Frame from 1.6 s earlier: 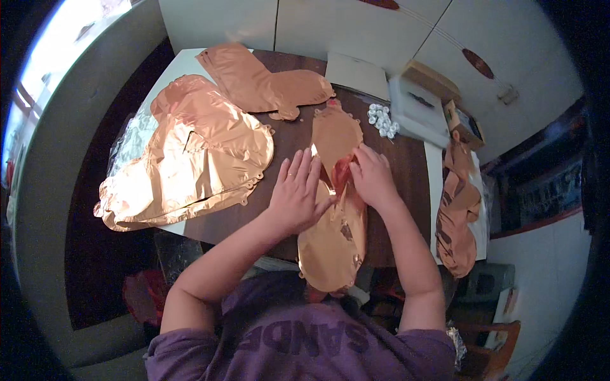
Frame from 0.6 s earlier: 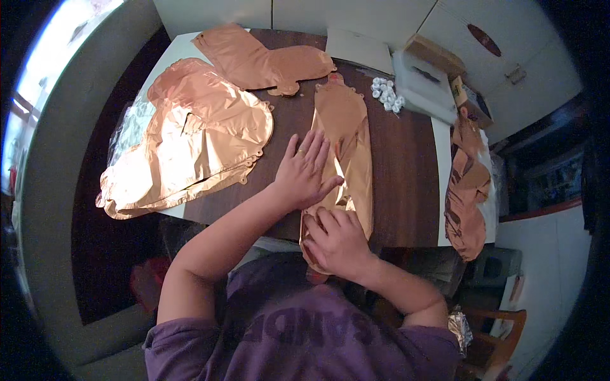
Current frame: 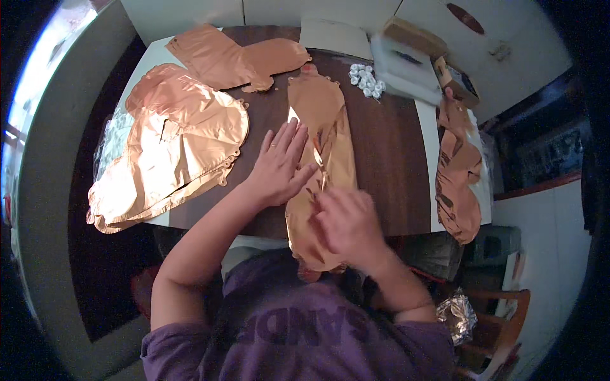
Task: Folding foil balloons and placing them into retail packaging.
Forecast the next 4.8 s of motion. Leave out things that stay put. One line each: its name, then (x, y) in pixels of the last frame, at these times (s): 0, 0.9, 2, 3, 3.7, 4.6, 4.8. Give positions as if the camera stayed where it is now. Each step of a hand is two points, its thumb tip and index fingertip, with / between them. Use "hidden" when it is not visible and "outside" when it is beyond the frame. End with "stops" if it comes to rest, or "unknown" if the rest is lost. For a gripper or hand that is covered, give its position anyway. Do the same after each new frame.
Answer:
left hand: (316, 168)/(300, 126) (322, 192)/(306, 146) (324, 193)/(307, 149) (329, 197)/(312, 150) (328, 198)/(309, 150) (327, 191)/(310, 147) unknown
right hand: (321, 219)/(322, 197) (299, 246)/(297, 224) (346, 192)/(350, 161) (332, 166)/(342, 130) (357, 165)/(358, 132) (330, 206)/(342, 165) (329, 207)/(342, 165)

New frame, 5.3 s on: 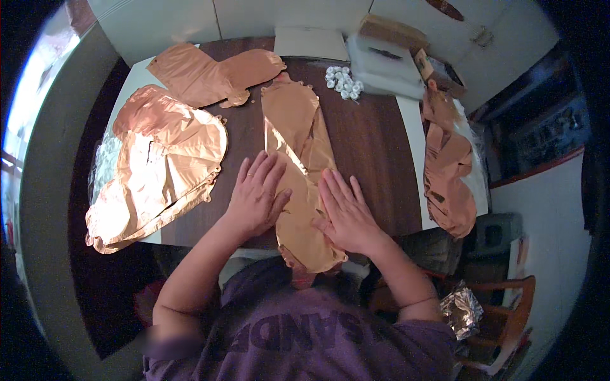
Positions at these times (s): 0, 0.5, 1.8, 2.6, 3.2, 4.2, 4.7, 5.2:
rose gold foil balloon bundle: (303, 174) (304, 174) (308, 173) (306, 155) (311, 160) (306, 202) (314, 238) (307, 229)
FALL printed packaging card: (310, 43) (310, 43) (310, 43) (310, 41) (321, 32) (306, 159) (310, 193) (306, 191)
left hand: (290, 194)/(279, 156) (291, 204)/(281, 163) (314, 193)/(300, 151) (319, 222)/(299, 176) (319, 219)/(303, 172) (273, 190)/(283, 166) (272, 224)/(291, 207) (278, 235)/(278, 221)
right hand: (315, 221)/(323, 179) (318, 219)/(327, 177) (317, 216)/(328, 175) (307, 65)/(311, 58) (336, 29)/(338, 27) (338, 238)/(332, 216) (343, 249)/(340, 239) (341, 235)/(346, 224)

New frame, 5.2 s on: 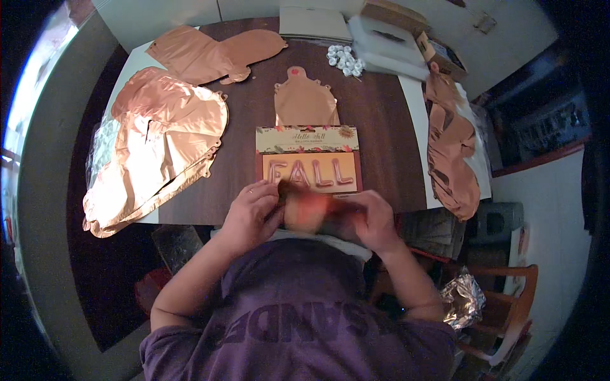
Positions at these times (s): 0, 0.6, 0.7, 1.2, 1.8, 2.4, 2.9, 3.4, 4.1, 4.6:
rose gold foil balloon bundle: (309, 205) (306, 153) (307, 152) (310, 146) (307, 118) (317, 132) (316, 176) (322, 199) (332, 179) (329, 189)
FALL printed packaging card: (308, 162) (303, 158) (305, 159) (347, 85) (310, 181) (315, 175) (317, 182) (327, 208) (341, 195) (338, 197)
left hand: (279, 212)/(279, 197) (314, 231)/(325, 185) (315, 234)/(326, 187) (313, 237)/(328, 188) (303, 204)/(312, 175) (307, 203)/(318, 173) (294, 199)/(304, 150) (286, 241)/(293, 181) (315, 223)/(321, 186) (308, 240)/(319, 204)
right hand: (344, 212)/(349, 200) (343, 183)/(353, 142) (353, 152)/(366, 123) (399, 90)/(399, 88) (350, 156)/(359, 141) (334, 147)/(328, 142) (335, 184)/(329, 161) (340, 232)/(334, 210) (348, 224)/(332, 217) (375, 214)/(395, 201)

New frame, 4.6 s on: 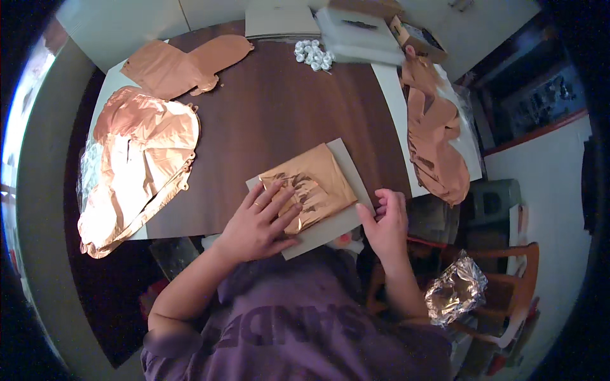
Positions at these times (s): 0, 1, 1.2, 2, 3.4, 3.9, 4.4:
rose gold foil balloon bundle: (308, 188) (298, 178) (298, 177) (300, 180) (306, 184) stops
FALL printed packaging card: (311, 197) (301, 193) (301, 192) (302, 196) stops
left hand: (292, 241)/(299, 204) (269, 225)/(279, 191) (263, 214)/(272, 193) (252, 215)/(265, 201) (264, 218)/(278, 190) (264, 230)/(276, 208) (261, 226)/(270, 205)
right hand: (359, 207)/(378, 193) (285, 232)/(282, 188) (290, 230)/(286, 194) (339, 181)/(337, 183) (327, 199)/(332, 207) (325, 202)/(333, 187) (276, 253)/(278, 209)

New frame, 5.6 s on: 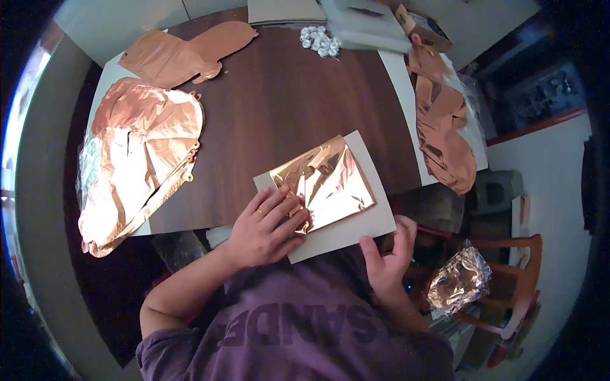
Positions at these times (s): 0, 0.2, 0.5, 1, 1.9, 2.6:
rose gold foil balloon bundle: (323, 186) (324, 186) (321, 187) (321, 198) (320, 196) (314, 200)
FALL printed packaging card: (325, 197) (326, 198) (321, 202) (319, 208) (317, 208) (310, 210)
left hand: (297, 240)/(305, 211) (297, 239)/(306, 210) (297, 244)/(305, 214) (311, 166)/(313, 155) (304, 166)/(306, 158) (297, 171)/(302, 160)
right hand: (360, 238)/(386, 217) (370, 236)/(374, 224) (336, 221)/(338, 208) (335, 236)/(337, 225) (331, 237)/(337, 226) (332, 227)/(335, 209)

